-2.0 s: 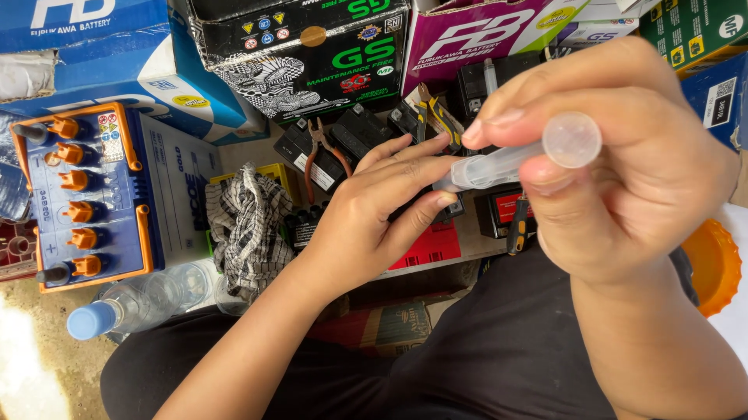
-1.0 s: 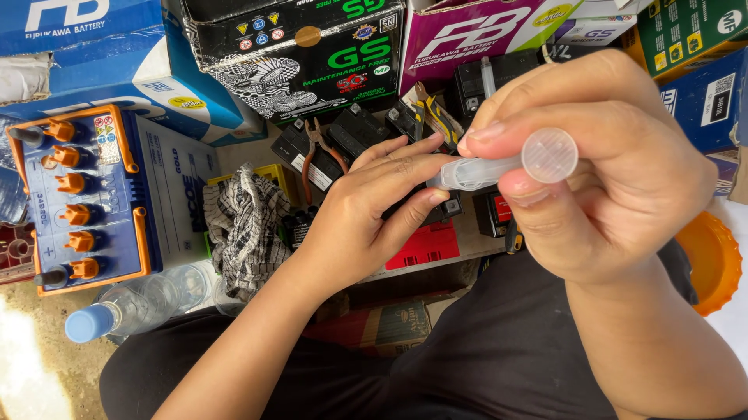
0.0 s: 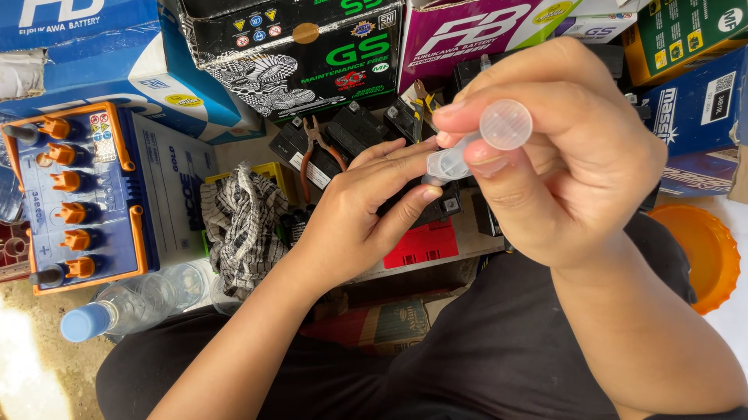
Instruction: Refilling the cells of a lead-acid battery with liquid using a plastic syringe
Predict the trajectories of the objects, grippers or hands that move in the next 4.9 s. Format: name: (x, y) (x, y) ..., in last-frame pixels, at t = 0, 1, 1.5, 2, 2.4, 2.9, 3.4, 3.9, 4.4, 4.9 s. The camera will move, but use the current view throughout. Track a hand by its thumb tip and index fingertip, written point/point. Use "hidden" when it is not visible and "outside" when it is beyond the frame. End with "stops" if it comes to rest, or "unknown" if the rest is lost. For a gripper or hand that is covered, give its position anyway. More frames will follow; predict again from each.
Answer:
clear plastic syringe with needle: (458, 157) (441, 147) (446, 144) (445, 143) (456, 126) (677, 214) outside (738, 288) stops
left hand: (436, 199)/(448, 162) (427, 194)/(437, 166) (428, 194)/(437, 167) (427, 195)/(440, 167) (423, 197)/(425, 144) (405, 194)/(404, 145) (374, 177)/(366, 138) (369, 172)/(362, 134) stops
right hand: (463, 140)/(456, 116) (430, 107)/(426, 90) (440, 94)/(441, 74) (441, 93)/(440, 66) (421, 182)/(404, 141) (629, 158)/(666, 126) (732, 312)/(707, 273) (696, 285)/(717, 283) (692, 274)/(724, 271) (700, 273)/(736, 273)

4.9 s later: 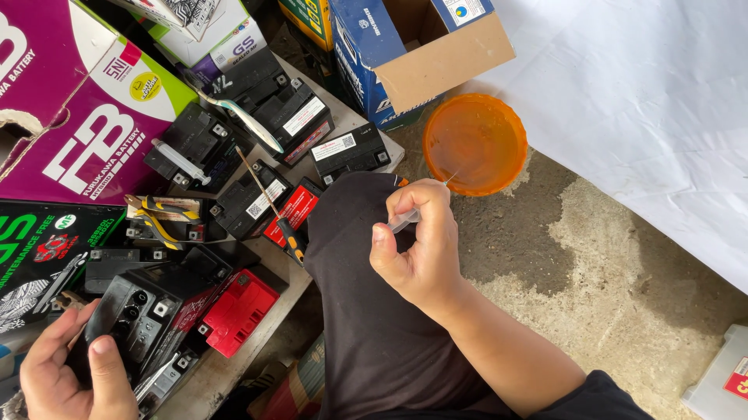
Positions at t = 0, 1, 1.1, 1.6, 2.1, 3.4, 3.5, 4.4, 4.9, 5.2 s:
clear plastic syringe with needle: (411, 216) (397, 218) (375, 220) outside outside (32, 326) (27, 330) (20, 330) (17, 333) (10, 336)
left hand: (104, 341)/(64, 321) (112, 343)/(67, 324) (116, 340)/(73, 318) (173, 368)/(85, 322) (165, 373)/(70, 334) (169, 371)/(76, 332) (168, 371)/(75, 333) (166, 374)/(68, 338) stops
right hand: (376, 227)/(401, 205) (380, 218)/(386, 207) (357, 237)/(362, 210) outside outside (25, 320)/outside (17, 320)/outside outside/(12, 304) outside/(16, 307) outside/(10, 312)

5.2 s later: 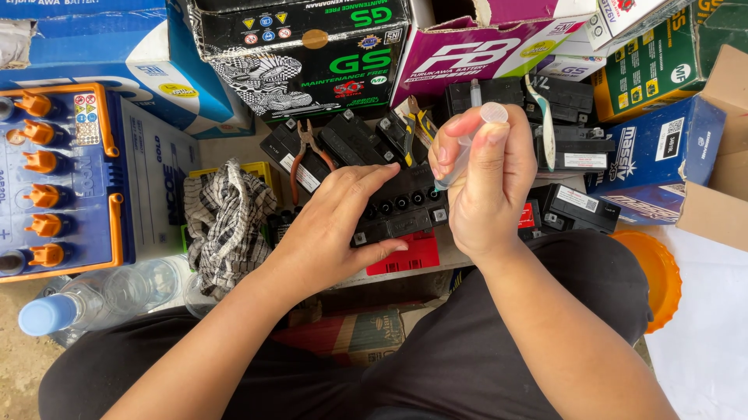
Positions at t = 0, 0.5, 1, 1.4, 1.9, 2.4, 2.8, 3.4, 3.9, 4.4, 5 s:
clear plastic syringe with needle: (463, 154) (466, 155) (469, 153) (470, 153) (476, 149) (477, 148) (479, 148) (487, 147) (488, 148) (551, 162) (679, 324)
left hand: (404, 249)/(394, 168) (404, 249)/(394, 166) (404, 247)/(395, 167) (404, 247)/(396, 166) (404, 247)/(397, 165) (406, 248)/(396, 165) (405, 248)/(394, 167) (404, 247)/(395, 167) (404, 247)/(395, 167) (403, 243)/(396, 165) (380, 241)/(373, 159)
right hand: (497, 131)/(458, 133) (500, 130)/(458, 137) (497, 130)/(457, 140) (500, 131)/(457, 145) (511, 126)/(462, 143) (514, 125)/(459, 150) (518, 125)/(463, 152) (536, 129)/(470, 153) (541, 131)/(475, 153) (625, 182)/(522, 161) (650, 327)/(644, 303)

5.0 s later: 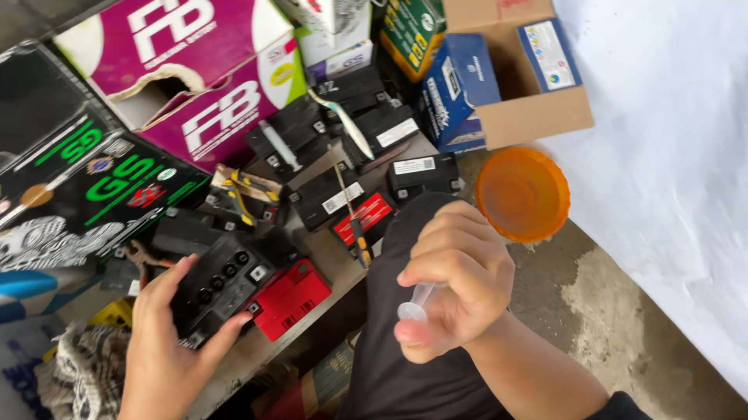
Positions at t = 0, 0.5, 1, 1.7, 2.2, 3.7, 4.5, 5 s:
clear plastic syringe with needle: (429, 289) (503, 271) (518, 263) (492, 232) (248, 158) (198, 257) (197, 262) (202, 241)
left hand: (245, 322)/(182, 262) (235, 323)/(172, 265) (232, 320)/(166, 264) (246, 322)/(179, 263) (255, 324)/(196, 268) (253, 329)/(190, 274) stops
right hand: (393, 315)/(408, 281) (468, 274)/(481, 253) (486, 260)/(497, 248) (460, 242)/(479, 219) (258, 127)/(222, 52) (202, 246)/(173, 223) (203, 251)/(168, 224) (198, 215)/(177, 190)

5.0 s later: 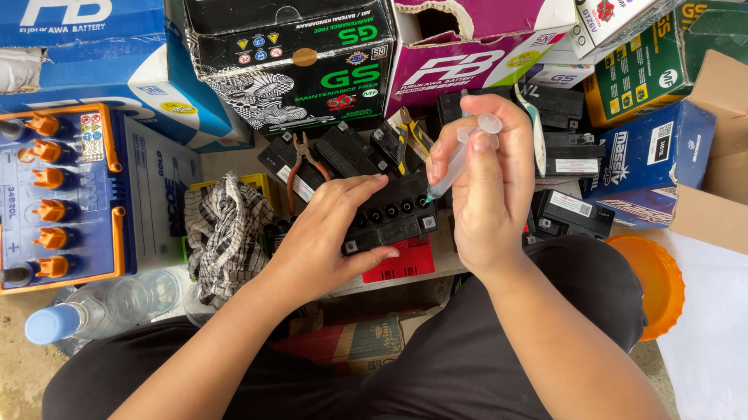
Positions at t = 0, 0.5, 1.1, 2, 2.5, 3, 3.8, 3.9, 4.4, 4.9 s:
clear plastic syringe with needle: (458, 160) (451, 156) (447, 149) (448, 142) (450, 143) (452, 141) (456, 139) (456, 139) (456, 138) (460, 133)
right hand: (478, 136)/(470, 105) (475, 126)/(452, 101) (474, 112)/(441, 110) (475, 104)/(444, 110) (482, 100)/(447, 113) (486, 104)/(448, 118) (492, 101)/(453, 122) (493, 102)/(454, 122) (495, 99)/(453, 124) (502, 93)/(455, 118)

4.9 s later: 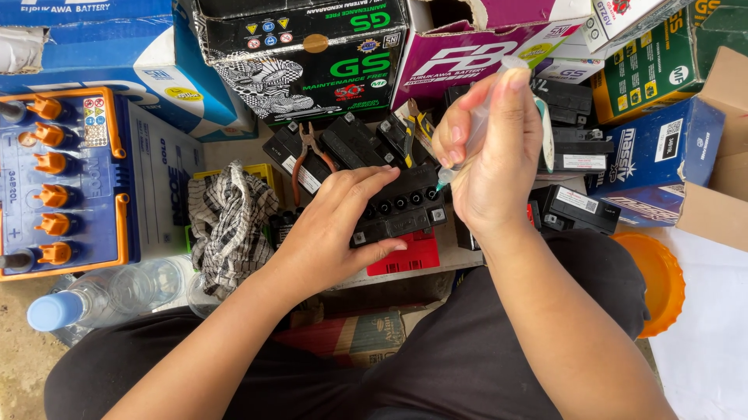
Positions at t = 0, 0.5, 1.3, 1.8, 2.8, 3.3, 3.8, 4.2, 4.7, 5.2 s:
clear plastic syringe with needle: (478, 124) (481, 124) (481, 131) (482, 131) (554, 200) (666, 320) (697, 364) (687, 360) (684, 348) (684, 333)
left hand: (403, 249)/(393, 171) (403, 248)/(394, 171) (403, 248)/(394, 171) (403, 248)/(395, 171) (404, 247)/(396, 171) (379, 241)/(376, 164) (362, 228)/(355, 155) (361, 228)/(355, 152) (348, 225)/(341, 152) unknown
right hand: (524, 83)/(473, 109) (531, 83)/(478, 109) (529, 99)/(473, 129) (532, 102)/(473, 140) (588, 223)/(518, 204) (650, 337)/(653, 308) (671, 349)/(682, 330) (666, 339)/(672, 331) (670, 325)/(675, 323) (671, 314)/(672, 313)

